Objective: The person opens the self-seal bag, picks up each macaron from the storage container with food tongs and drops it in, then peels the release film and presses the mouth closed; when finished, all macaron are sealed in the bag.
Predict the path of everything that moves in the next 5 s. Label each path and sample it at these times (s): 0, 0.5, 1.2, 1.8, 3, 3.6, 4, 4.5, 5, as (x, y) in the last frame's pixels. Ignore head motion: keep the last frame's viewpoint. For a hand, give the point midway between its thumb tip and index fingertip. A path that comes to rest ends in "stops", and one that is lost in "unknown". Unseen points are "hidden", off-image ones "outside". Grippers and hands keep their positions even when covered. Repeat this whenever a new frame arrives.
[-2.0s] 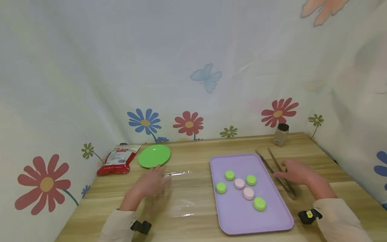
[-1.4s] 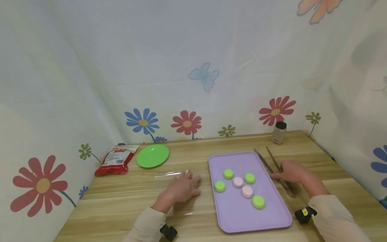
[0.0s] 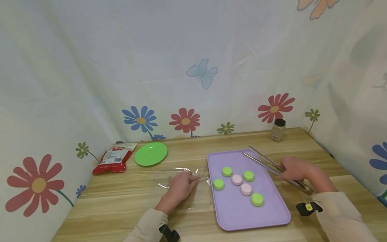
clear plastic bag: (180, 190) (180, 189) (180, 186) (180, 184) (180, 184) (180, 185) (180, 184) stops
metal tongs: (278, 171) (274, 173) (260, 171) (258, 165) (234, 172) (215, 173) (208, 173) (204, 172) (202, 173)
green macaron: (227, 171) (227, 171) (227, 171) (228, 168) (200, 173) (189, 175) (182, 177) (170, 172) (167, 173)
left hand: (196, 178) (195, 176) (191, 170) (191, 167) stops
right hand: (276, 174) (272, 176) (262, 173) (258, 169) (233, 173) (214, 175) (206, 174) (202, 173) (199, 173)

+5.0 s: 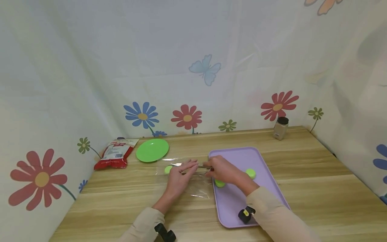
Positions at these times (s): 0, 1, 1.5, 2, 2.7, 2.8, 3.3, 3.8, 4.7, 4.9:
metal tongs: (203, 170) (214, 176) (242, 172) (256, 176) (253, 175) (253, 174) (236, 171) (221, 173) (207, 174) (204, 177)
green macaron: (220, 183) (220, 183) (220, 183) (220, 183) (220, 181) (220, 179) (203, 173) (189, 179) hidden hidden
right hand: (200, 170) (220, 178) (245, 173) (260, 176) (256, 174) (256, 173) (241, 171) (223, 173) (207, 176) (203, 179)

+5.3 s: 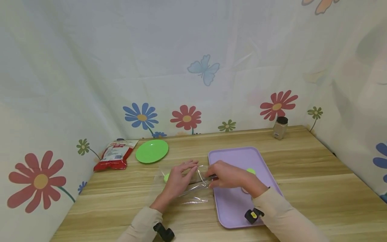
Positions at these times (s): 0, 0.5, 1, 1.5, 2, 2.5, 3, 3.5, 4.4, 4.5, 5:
metal tongs: (200, 182) (199, 181) (200, 183) (225, 178) (250, 173) (265, 172) (269, 170) (258, 171) (226, 172) (223, 172) (214, 169)
pink macaron: (238, 178) (238, 178) (238, 178) (238, 178) (238, 178) (238, 178) (238, 173) (225, 174) (194, 178) (192, 178) hidden
right hand: (202, 183) (200, 183) (205, 182) (229, 176) (254, 172) (267, 173) (270, 170) (260, 170) (225, 172) (223, 172) (216, 171)

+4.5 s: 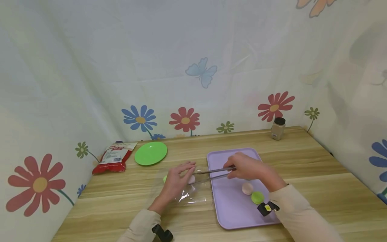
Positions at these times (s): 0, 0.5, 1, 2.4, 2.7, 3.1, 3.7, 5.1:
metal tongs: (222, 173) (213, 170) (208, 169) (220, 174) (233, 175) (250, 171) (269, 169) (240, 170)
green macaron: (249, 174) (249, 174) (249, 174) (249, 174) (249, 174) (249, 174) (249, 174) (212, 173)
right hand: (221, 173) (214, 172) (209, 171) (223, 176) (233, 176) (252, 174) (269, 172) (236, 172)

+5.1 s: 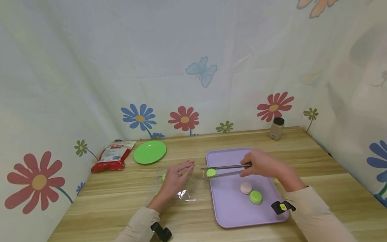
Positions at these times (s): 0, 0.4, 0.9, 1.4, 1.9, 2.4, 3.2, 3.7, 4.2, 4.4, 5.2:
metal tongs: (239, 169) (226, 172) (216, 174) (209, 181) (205, 183) (205, 184) (213, 185) (206, 184) (225, 180) (234, 180) (267, 177)
green macaron: (211, 173) (198, 176) (188, 181) (183, 190) (177, 196) (176, 196) (179, 197) (175, 196) stops
right hand: (235, 171) (222, 175) (212, 178) (206, 183) (203, 187) (203, 186) (214, 187) (207, 186) (227, 182) (237, 180) (271, 179)

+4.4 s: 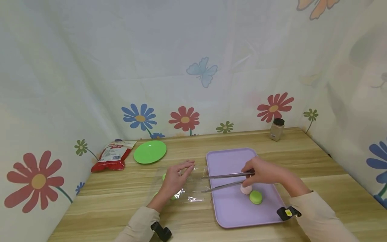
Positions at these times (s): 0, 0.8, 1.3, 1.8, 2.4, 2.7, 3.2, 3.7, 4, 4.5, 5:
metal tongs: (235, 179) (267, 177) (277, 182) (274, 176) (272, 175) (267, 173) (248, 173) (227, 172) (218, 170) (215, 170) (219, 171)
pink macaron: (246, 189) (246, 189) (246, 190) (242, 186) (240, 179) (235, 176) (214, 177) (193, 177) hidden hidden hidden
right hand: (237, 180) (271, 179) (282, 181) (278, 176) (276, 176) (270, 173) (250, 173) (227, 172) (220, 172) (218, 174) (222, 173)

